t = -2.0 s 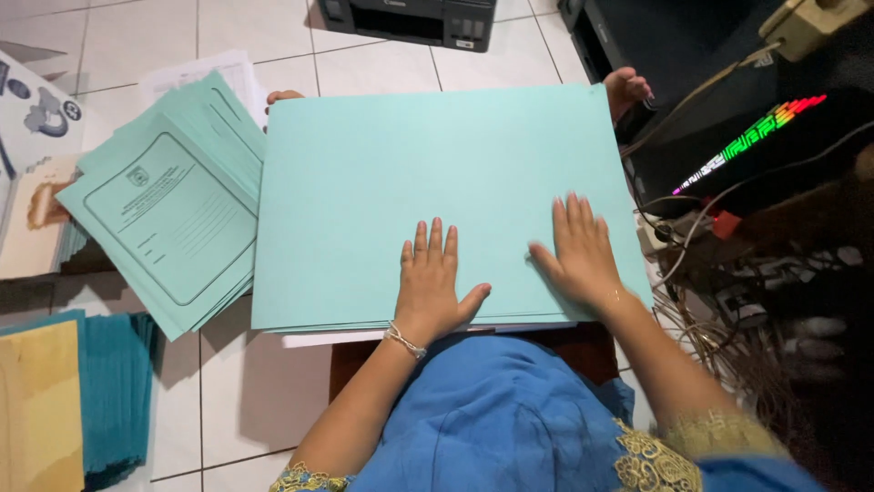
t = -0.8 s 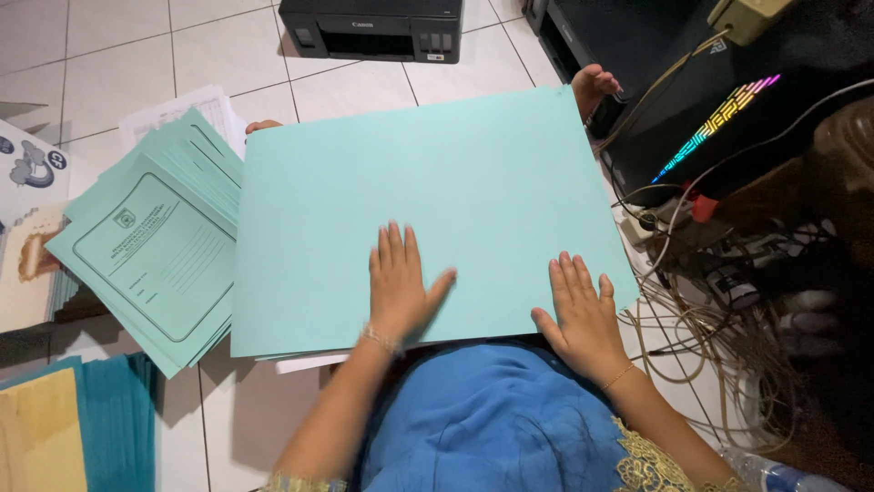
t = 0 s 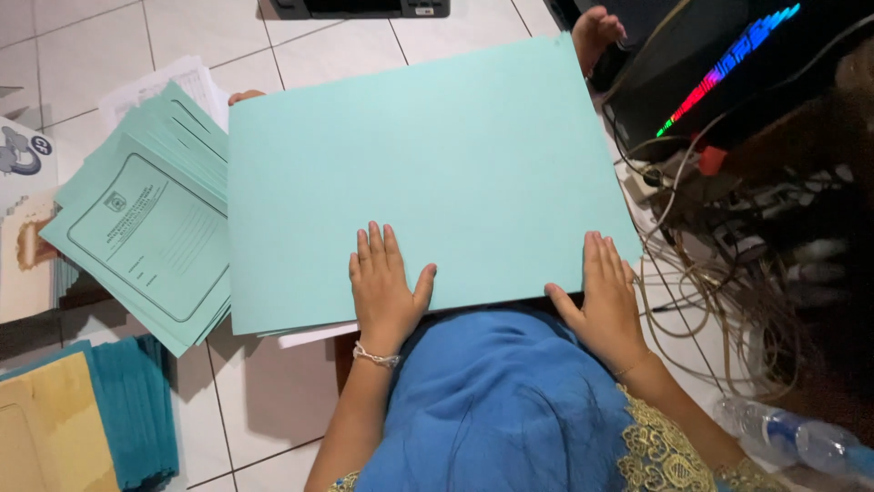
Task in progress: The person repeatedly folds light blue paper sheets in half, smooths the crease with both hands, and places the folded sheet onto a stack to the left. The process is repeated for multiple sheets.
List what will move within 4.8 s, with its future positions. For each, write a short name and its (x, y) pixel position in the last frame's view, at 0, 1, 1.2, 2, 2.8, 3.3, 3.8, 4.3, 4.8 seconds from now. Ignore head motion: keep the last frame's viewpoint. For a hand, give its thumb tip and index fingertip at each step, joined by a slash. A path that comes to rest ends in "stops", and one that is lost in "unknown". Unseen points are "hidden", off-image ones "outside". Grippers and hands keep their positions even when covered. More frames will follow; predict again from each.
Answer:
light blue printed paper sheet: (417, 191) (389, 192) (388, 194) (392, 203) (381, 198) (379, 203) (376, 210) (453, 189) (456, 186)
left hand: (433, 267)/(387, 228) (427, 264)/(380, 227) (428, 265)/(379, 230) (423, 121)/(379, 96) (426, 295)/(395, 251) (260, 300)/(207, 305) (291, 270)/(287, 245) (444, 229)/(396, 195) (448, 227)/(401, 188)
right hand: (548, 288)/(587, 236) (466, 74)/(493, 43) (468, 107)/(496, 71) (504, 260)/(540, 212) (459, 92)/(490, 57) (491, 268)/(505, 216) (527, 206)/(527, 162) (566, 167)/(554, 162) (441, 105)/(473, 69)

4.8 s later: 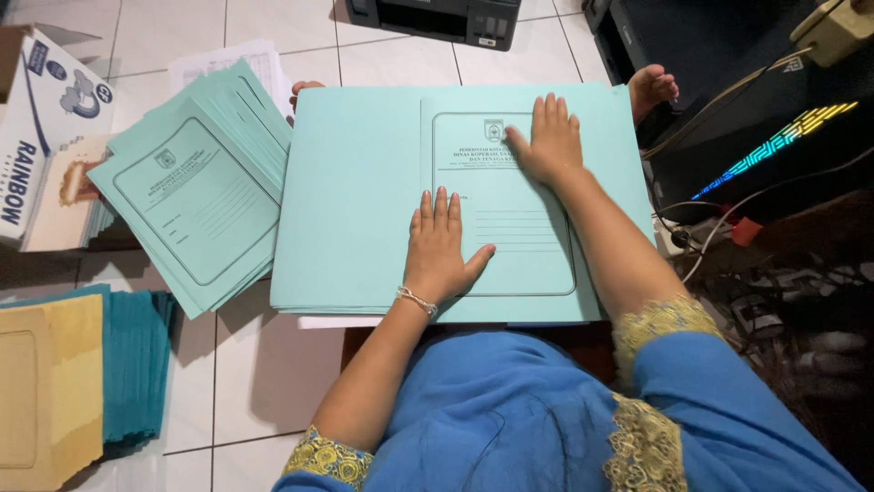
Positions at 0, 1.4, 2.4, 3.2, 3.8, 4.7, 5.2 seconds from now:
left hand: (496, 246)/(454, 200) (481, 268)/(457, 224) (480, 124)/(453, 99) (513, 283)/(501, 237) (487, 271)/(456, 231) (480, 231)/(451, 196) (477, 271)/(453, 233)
right hand: (505, 129)/(539, 102) (514, 282)/(537, 236) (527, 166)/(550, 138) (503, 294)/(529, 246) (521, 127)/(552, 98) (535, 272)/(565, 234) (527, 273)/(560, 237)

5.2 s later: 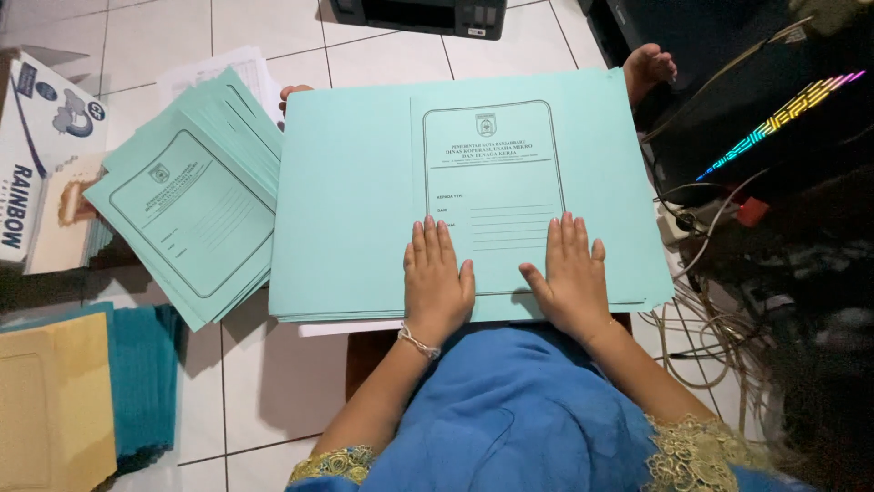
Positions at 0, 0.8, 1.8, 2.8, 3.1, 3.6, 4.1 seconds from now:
light blue printed paper sheet: (496, 202) (503, 201) (474, 209) (164, 221) (171, 229) stops
left hand: (469, 264)/(443, 227) (478, 264)/(451, 227) (413, 316)/(395, 291) (224, 281)/(202, 281) (460, 259)/(421, 211) (485, 278)/(442, 222) (487, 276)/(437, 225)
right hand: (520, 263)/(553, 224) (534, 273)/(558, 230) (574, 295)/(580, 267) (365, 247)/(355, 231) (563, 243)/(564, 219) (531, 160)/(573, 132) (543, 175)/(589, 148)

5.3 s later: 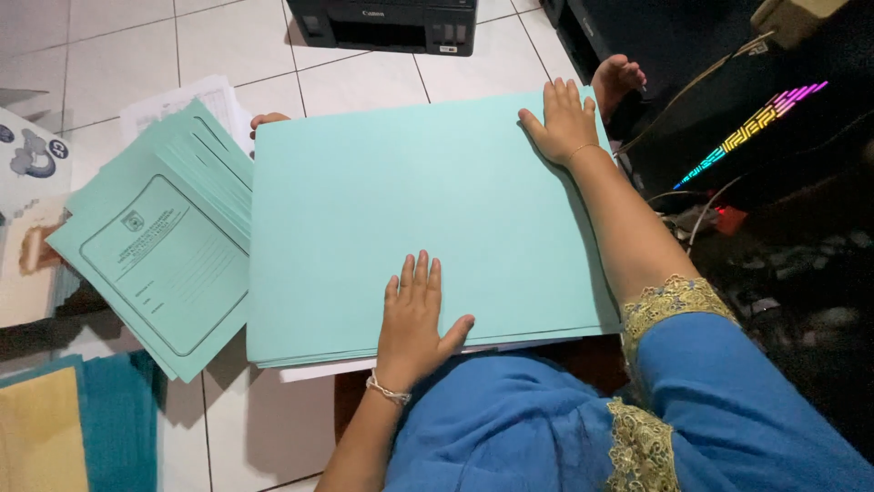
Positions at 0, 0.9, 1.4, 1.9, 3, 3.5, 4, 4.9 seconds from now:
light blue printed paper sheet: (430, 223) (428, 225) (427, 224) (424, 227) (411, 228) (409, 227) (409, 224) (393, 235)
left hand: (471, 317)/(436, 261) (468, 319)/(433, 263) (469, 319)/(434, 264) (468, 319)/(433, 264) (475, 319)/(438, 264) (475, 320)/(438, 265) (473, 316)/(436, 261) (230, 320)/(223, 306)
right hand: (522, 112)/(548, 83) (554, 69)/(562, 63) (556, 62)/(569, 61) (613, 57)/(593, 84) (514, 222)/(536, 180) (509, 171)/(539, 138) (519, 222)/(542, 179) (522, 292)/(531, 244)

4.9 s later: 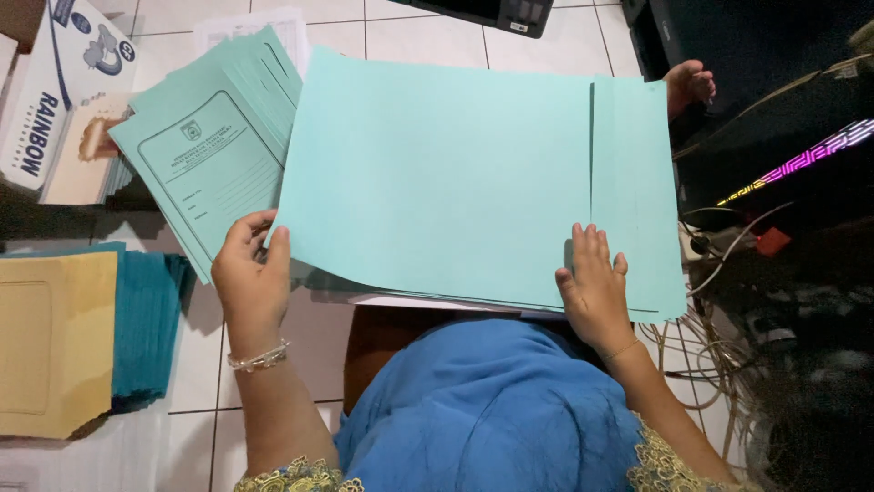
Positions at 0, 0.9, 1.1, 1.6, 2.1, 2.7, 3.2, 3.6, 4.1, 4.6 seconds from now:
light blue printed paper sheet: (448, 184) (535, 196) (532, 196) (531, 198) (534, 204) (531, 190) (529, 194) stops
left hand: (279, 231)/(274, 217) (530, 236)/(494, 185) (528, 236)/(495, 182) (524, 236)/(490, 183) (525, 113)/(493, 81) (526, 272)/(519, 224) (508, 255)/(488, 208) (524, 231)/(491, 185) (513, 200)/(488, 161) (497, 266)/(477, 221)
right hand: (558, 270)/(574, 227) (619, 235)/(647, 200) (534, 226)/(567, 190) (544, 134)/(579, 109) (562, 254)/(578, 219) (514, 272)/(533, 229) (556, 97)/(586, 73) (556, 256)/(585, 218) (565, 268)/(588, 229) (546, 272)/(579, 233)

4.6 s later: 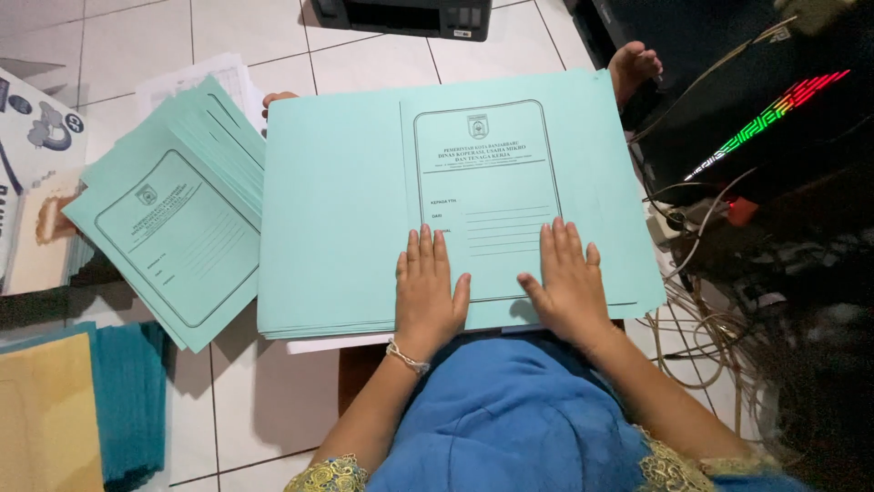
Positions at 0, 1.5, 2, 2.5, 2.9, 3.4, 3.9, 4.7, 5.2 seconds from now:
light blue printed paper sheet: (490, 205) (488, 211) (486, 207) (488, 207) (492, 211) (494, 210) (492, 206) (464, 214) (225, 236)
left hand: (467, 277)/(440, 235) (447, 161)/(419, 133) (469, 279)/(447, 236) (457, 272)/(432, 229) (472, 205)/(438, 173) (464, 232)/(440, 196) (456, 277)/(427, 239) (405, 315)/(398, 293) (222, 367)/(206, 348)
right hand: (516, 275)/(544, 230) (530, 274)/(559, 232) (499, 296)/(523, 245) (494, 113)/(523, 81) (522, 293)/(548, 242) (530, 292)/(550, 243) (536, 284)/(562, 240) (586, 280)/(579, 260) (337, 237)/(331, 231)

